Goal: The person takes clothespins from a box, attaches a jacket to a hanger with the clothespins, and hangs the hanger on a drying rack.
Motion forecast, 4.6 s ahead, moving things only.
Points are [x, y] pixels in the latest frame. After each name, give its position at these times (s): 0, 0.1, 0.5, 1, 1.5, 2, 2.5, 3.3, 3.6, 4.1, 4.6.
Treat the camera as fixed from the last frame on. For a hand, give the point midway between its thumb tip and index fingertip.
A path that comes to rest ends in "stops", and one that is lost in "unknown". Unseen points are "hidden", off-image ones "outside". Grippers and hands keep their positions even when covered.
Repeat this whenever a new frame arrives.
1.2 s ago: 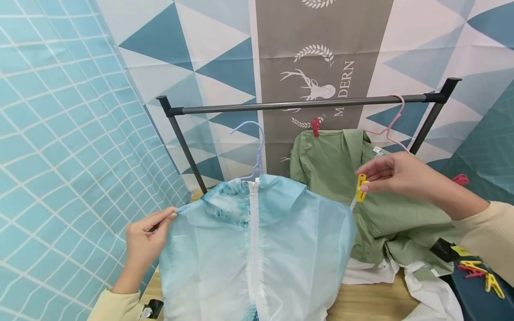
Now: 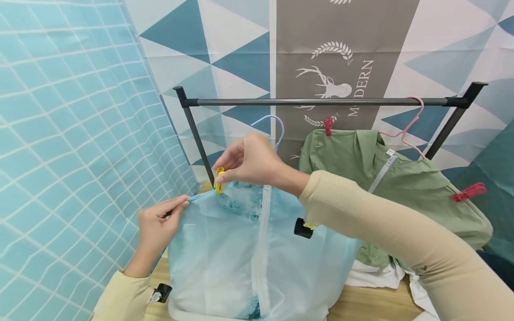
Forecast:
light blue zip jacket: [259, 256] [259, 255] [261, 254] [262, 255] [261, 254] [262, 249] [263, 249] [266, 248] stops
lavender-blue hanger: [278, 143] [277, 149] [279, 150] [284, 154] [279, 148] [277, 152] [279, 153] [283, 150] [288, 154] [288, 158] [282, 159]
yellow clothespin: [219, 180] [215, 179] [209, 191] [210, 192] [205, 192] [206, 191] [208, 192] [210, 191] [215, 195] [215, 199] [214, 200]
left hand: [181, 202] [181, 202] [183, 201] [186, 200] [182, 200] [182, 201] [185, 200] [198, 201] [204, 205] [207, 209] [206, 210]
right hand: [210, 176] [205, 176] [198, 187] [202, 188] [242, 186] [286, 183] [308, 188] [314, 186] [317, 189] stops

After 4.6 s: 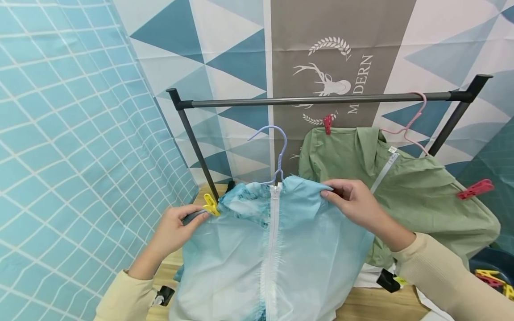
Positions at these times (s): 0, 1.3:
right hand: [316, 193] [363, 205]

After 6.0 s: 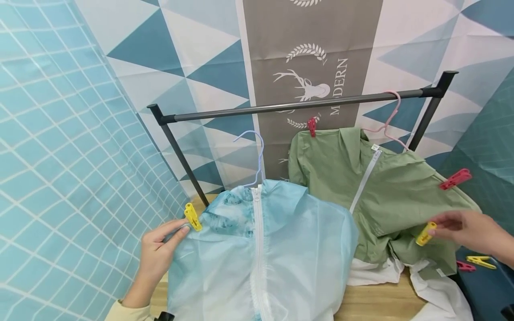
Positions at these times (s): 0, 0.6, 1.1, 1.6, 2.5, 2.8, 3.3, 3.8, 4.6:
lavender-blue hanger: [260, 163] [260, 159] [259, 158] [259, 157] [256, 159] [252, 157] [254, 156] [255, 157] [268, 149]
yellow clothespin: [193, 217] [187, 218] [183, 219] [183, 219] [178, 223] [175, 222] [177, 222] [177, 223] [188, 206]
yellow clothespin: [426, 234] [368, 189] [347, 191] [335, 190] [322, 198] [318, 194] [321, 195] [323, 196] [334, 190]
left hand: [183, 227] [178, 230] [174, 231] [173, 231] [169, 234] [166, 235] [167, 234] [168, 234] [161, 222]
right hand: [430, 229] [374, 185] [352, 187] [340, 184] [321, 191] [318, 189] [324, 209] [322, 213] [332, 207]

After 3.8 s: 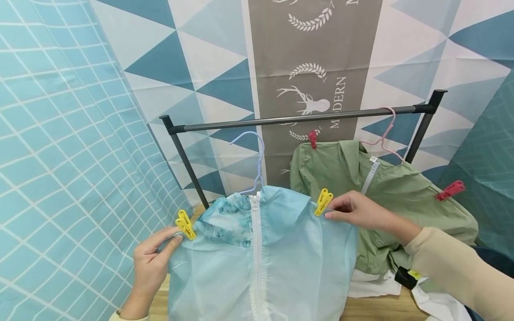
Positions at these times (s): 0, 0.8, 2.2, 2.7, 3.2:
light blue zip jacket: [259, 263] [261, 258] [257, 268] [264, 237] hidden
lavender-blue hanger: [260, 164] [272, 157] [271, 168] [280, 115] hidden
yellow clothespin: [186, 225] [196, 209] [185, 217] [190, 174] hidden
yellow clothespin: [323, 202] [334, 196] [324, 216] [337, 178] hidden
left hand: [176, 235] [170, 224] [158, 231] unknown
right hand: [323, 218] [332, 213] [291, 205] [293, 154] unknown

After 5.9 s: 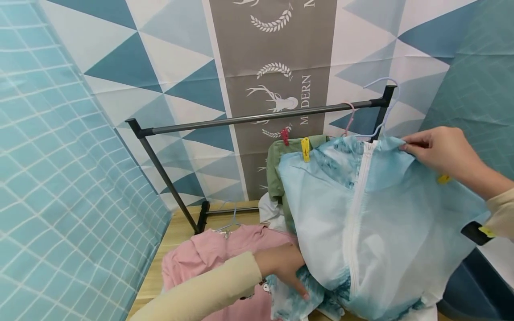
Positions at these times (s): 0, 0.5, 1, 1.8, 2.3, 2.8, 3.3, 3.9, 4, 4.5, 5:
light blue zip jacket: [363, 227] [360, 227] [353, 226] [346, 218] [346, 217] [340, 225] [335, 226] [336, 217] stops
lavender-blue hanger: [385, 116] [375, 124] [361, 125] [349, 123] [351, 119] [334, 128] [328, 131] stops
yellow clothespin: [306, 149] [302, 157] [293, 160] [287, 157] [286, 155] [277, 158] [280, 154] stops
yellow clothespin: [443, 178] [426, 182] hidden hidden hidden hidden hidden [380, 173] stops
pink zip jacket: [223, 260] [223, 260] [223, 260] [223, 260] [223, 260] [223, 260] [223, 260] [223, 260] [223, 260] [223, 260] [207, 267]
left hand: [317, 279] [295, 236] [260, 202] [299, 267] [313, 257] [301, 238] [283, 231] [275, 223] [267, 221] [206, 229] [189, 241]
right hand: [402, 144] [388, 151] [376, 153] [362, 146] [364, 143] [345, 151] [336, 157] [334, 159] [327, 164] [286, 211] [265, 238]

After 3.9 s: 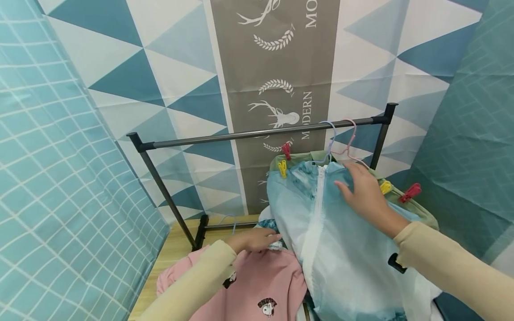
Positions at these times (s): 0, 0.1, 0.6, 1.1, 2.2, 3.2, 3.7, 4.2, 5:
pink zip jacket: [245, 290] [245, 290] [245, 290] [210, 291] [205, 291] [213, 289] [214, 286] [208, 283] [201, 286]
light blue hanger: [234, 228] [234, 228] [234, 228] [228, 235] [223, 236] [224, 236] [224, 233] [223, 228] [219, 232]
left hand: [276, 238] [268, 236] [206, 244] [188, 256] [174, 274] [172, 276] [170, 273] [166, 275] [163, 280]
right hand: [337, 174] [330, 179] [288, 226] [266, 253] [278, 257] [278, 264] [277, 256] [274, 259] [276, 267]

